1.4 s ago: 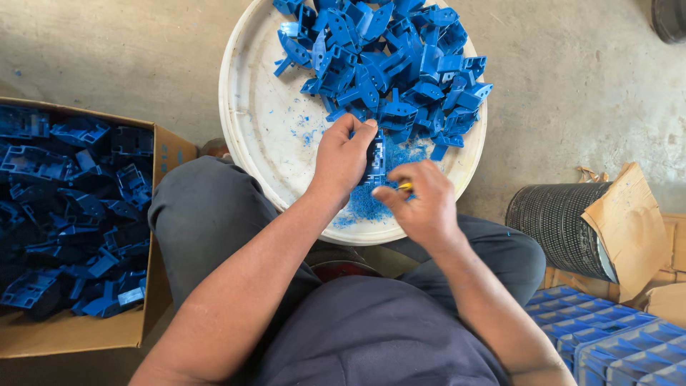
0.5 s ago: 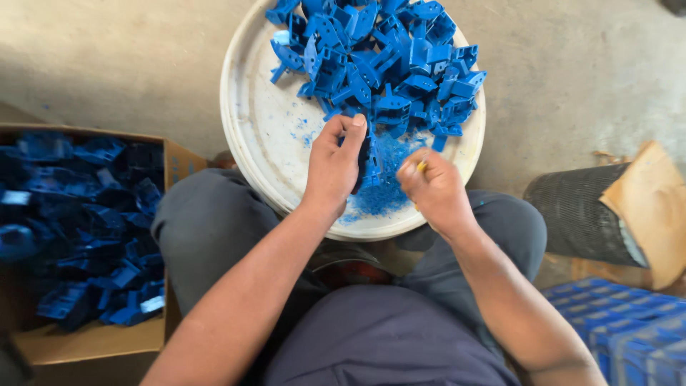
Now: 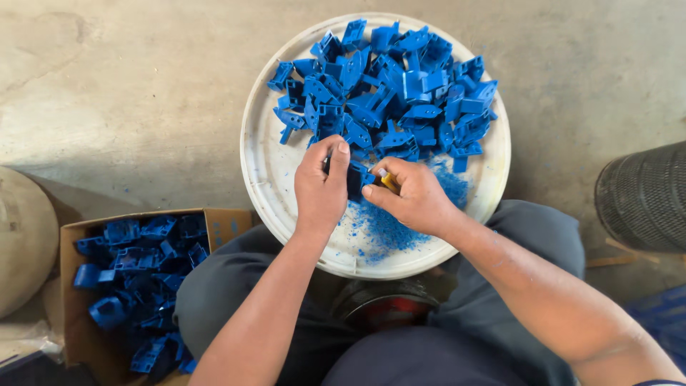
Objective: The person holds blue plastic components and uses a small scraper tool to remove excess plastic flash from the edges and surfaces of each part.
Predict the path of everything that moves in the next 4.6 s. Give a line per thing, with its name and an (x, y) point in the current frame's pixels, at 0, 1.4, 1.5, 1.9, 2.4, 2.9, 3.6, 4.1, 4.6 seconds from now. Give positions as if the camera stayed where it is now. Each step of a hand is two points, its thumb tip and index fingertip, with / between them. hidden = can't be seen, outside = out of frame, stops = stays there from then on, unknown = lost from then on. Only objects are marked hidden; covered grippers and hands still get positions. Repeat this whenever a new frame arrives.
blue plastic component: (356, 179) (350, 206) (350, 206) (346, 200) (363, 190) (351, 197) (352, 198) (350, 198) (353, 188)
yellow scraper knife: (388, 181) (369, 193) (368, 193) (364, 193) (377, 186) (368, 190) (370, 200) (368, 208) (388, 184)
left hand: (344, 143)/(344, 140) (346, 177)/(345, 167) (346, 175)/(345, 167) (342, 172)/(340, 164) (357, 165)/(355, 159) (348, 167)/(345, 163) (347, 171)/(345, 164) (345, 171)/(342, 164) (335, 160)/(344, 162)
right hand: (366, 192)/(378, 187) (346, 240)/(370, 196) (343, 237)/(370, 196) (339, 226)/(370, 202) (350, 220)/(375, 190) (340, 227)/(370, 199) (341, 226)/(376, 207) (340, 225)/(377, 215) (363, 191)/(384, 193)

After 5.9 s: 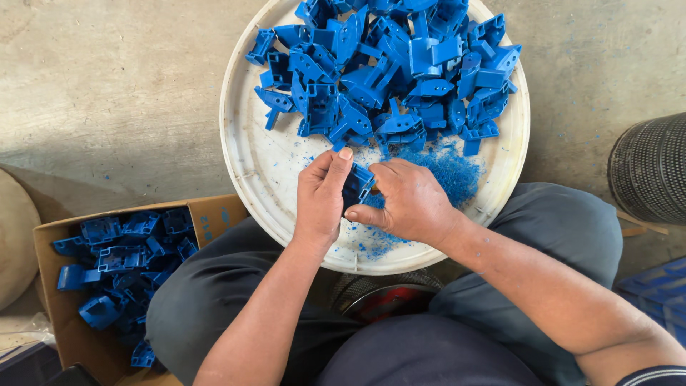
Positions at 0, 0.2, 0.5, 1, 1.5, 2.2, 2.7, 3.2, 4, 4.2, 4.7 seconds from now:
yellow scraper knife: (375, 189) (374, 189) (369, 184) (380, 178) (378, 181) (377, 182) (378, 193) (363, 193) (365, 192) (366, 193) (383, 159)
left hand: (345, 153)/(349, 177) (344, 151)/(348, 176) (342, 150)/(344, 171) (350, 170)/(349, 170) (353, 173)/(350, 174) (358, 175)/(352, 177) (356, 163)/(347, 168) (333, 147)/(334, 167) (339, 147)/(339, 170) (340, 148)/(339, 172) (331, 145)/(341, 164)
right hand: (347, 222)/(374, 175) (350, 209)/(379, 188) (354, 197)/(383, 200) (352, 198)/(384, 187) (353, 196)/(388, 193) (356, 196)/(390, 194) (359, 203)/(385, 198) (361, 197)/(358, 189) (360, 198)/(361, 184) (360, 198)/(362, 181) (381, 165)/(372, 151)

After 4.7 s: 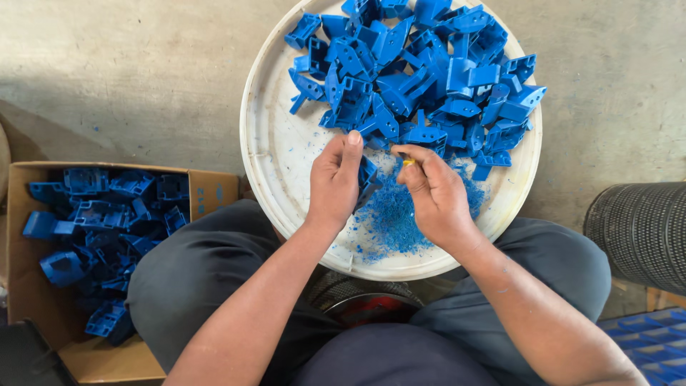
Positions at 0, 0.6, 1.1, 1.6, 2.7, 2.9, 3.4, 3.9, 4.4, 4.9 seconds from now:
blue plastic component: (367, 175) (376, 184) (375, 186) (376, 188) (376, 186) (375, 186) (372, 184) (371, 184) (367, 178) (372, 176)
yellow scraper knife: (407, 162) (401, 181) (398, 182) (393, 187) (390, 198) (389, 199) (391, 196) (389, 196) (387, 202) (396, 186)
left hand: (360, 137)/(363, 159) (380, 145)/(373, 170) (384, 148)/(374, 172) (383, 147)/(375, 171) (379, 144)/(372, 169) (378, 143)/(371, 168) (375, 141)/(370, 166) (371, 140)/(367, 167) (364, 135)/(362, 165) (367, 137)/(360, 156)
right hand: (405, 167)/(396, 152) (367, 215)/(394, 180) (365, 216)/(399, 188) (361, 225)/(395, 188) (358, 217)/(396, 202) (359, 216)/(398, 204) (358, 215)/(395, 201) (358, 215)/(392, 200) (358, 213)/(394, 208) (364, 205)/(395, 190)

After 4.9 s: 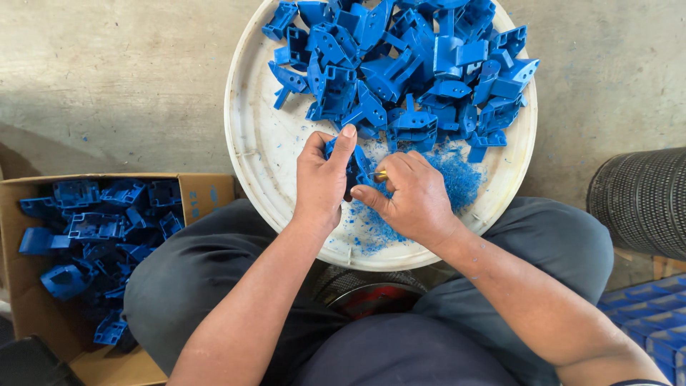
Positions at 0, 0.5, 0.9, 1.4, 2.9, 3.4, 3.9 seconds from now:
blue plastic component: (357, 168) (355, 167) (357, 168) (355, 169) (361, 182) (353, 172) (353, 172)
yellow scraper knife: (382, 176) (377, 174) (380, 185) (376, 202) (377, 159) (367, 187) (387, 178)
right hand: (350, 198)/(382, 180) (349, 195)/(377, 175) (350, 198)/(385, 190) (350, 212)/(385, 211) (380, 155)/(389, 158) (367, 187)/(380, 188) (358, 204)/(376, 172)

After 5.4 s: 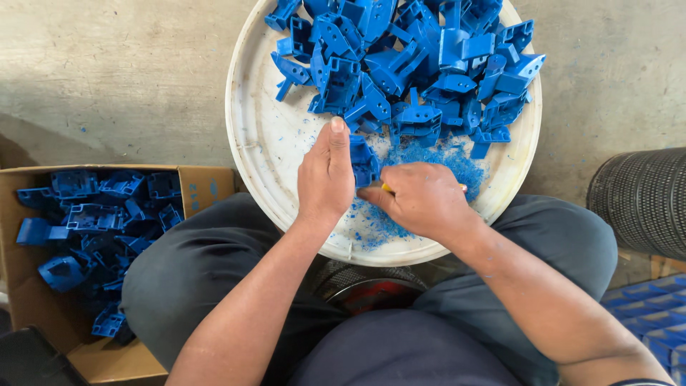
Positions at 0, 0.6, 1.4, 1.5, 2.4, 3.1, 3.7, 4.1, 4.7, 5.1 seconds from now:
blue plastic component: (362, 162) (357, 156) (348, 152) (346, 155) (370, 174) (345, 165) (357, 168) (352, 173) (346, 174) (345, 173)
yellow scraper knife: (386, 188) (403, 171) (405, 171) (402, 177) (407, 163) (400, 200) (370, 192) (353, 203) (363, 193) (358, 191)
left hand: (333, 123)/(349, 146) (317, 120)/(351, 128) (322, 104)/(348, 127) (314, 109)/(343, 129) (345, 144)/(373, 153) (341, 124)/(336, 146) (353, 144)/(349, 145) (348, 151)/(342, 150) (342, 152)/(338, 147) (338, 147)/(335, 144)
right hand: (361, 200)/(393, 196) (371, 198)/(391, 179) (384, 176)/(393, 167) (388, 181)/(393, 172) (384, 164)/(378, 152) (410, 167)/(391, 150) (372, 204)/(373, 194) (360, 216)/(352, 210) (366, 212)/(365, 204) (362, 217)/(354, 188)

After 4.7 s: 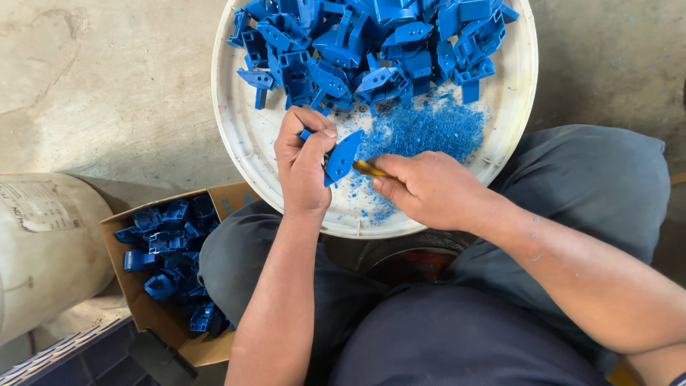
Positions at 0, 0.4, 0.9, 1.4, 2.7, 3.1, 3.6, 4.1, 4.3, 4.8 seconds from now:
blue plastic component: (340, 158) (340, 156) (337, 155) (340, 150) (336, 149) (334, 148) (334, 147) (335, 123) (346, 148) (364, 151)
yellow scraper knife: (370, 169) (361, 170) (365, 179) (359, 179) (364, 156) (359, 156) (360, 166) (397, 118) (392, 121) (411, 179)
left hand: (329, 138)/(322, 136) (325, 135)/(320, 134) (321, 134)/(316, 133) (327, 126)/(320, 121) (322, 132)/(318, 139) (319, 130)/(312, 135) (318, 130)/(314, 137) (340, 127)/(334, 131) (337, 126)/(334, 126) (399, 171)/(366, 128)
right hand: (375, 187)/(378, 180) (370, 193)/(358, 168) (371, 191)/(364, 172) (374, 190)/(363, 171) (373, 171)/(371, 164) (368, 174)/(365, 157) (370, 183)/(368, 166) (388, 136)/(395, 115) (380, 145)/(388, 124) (382, 145)/(383, 161)

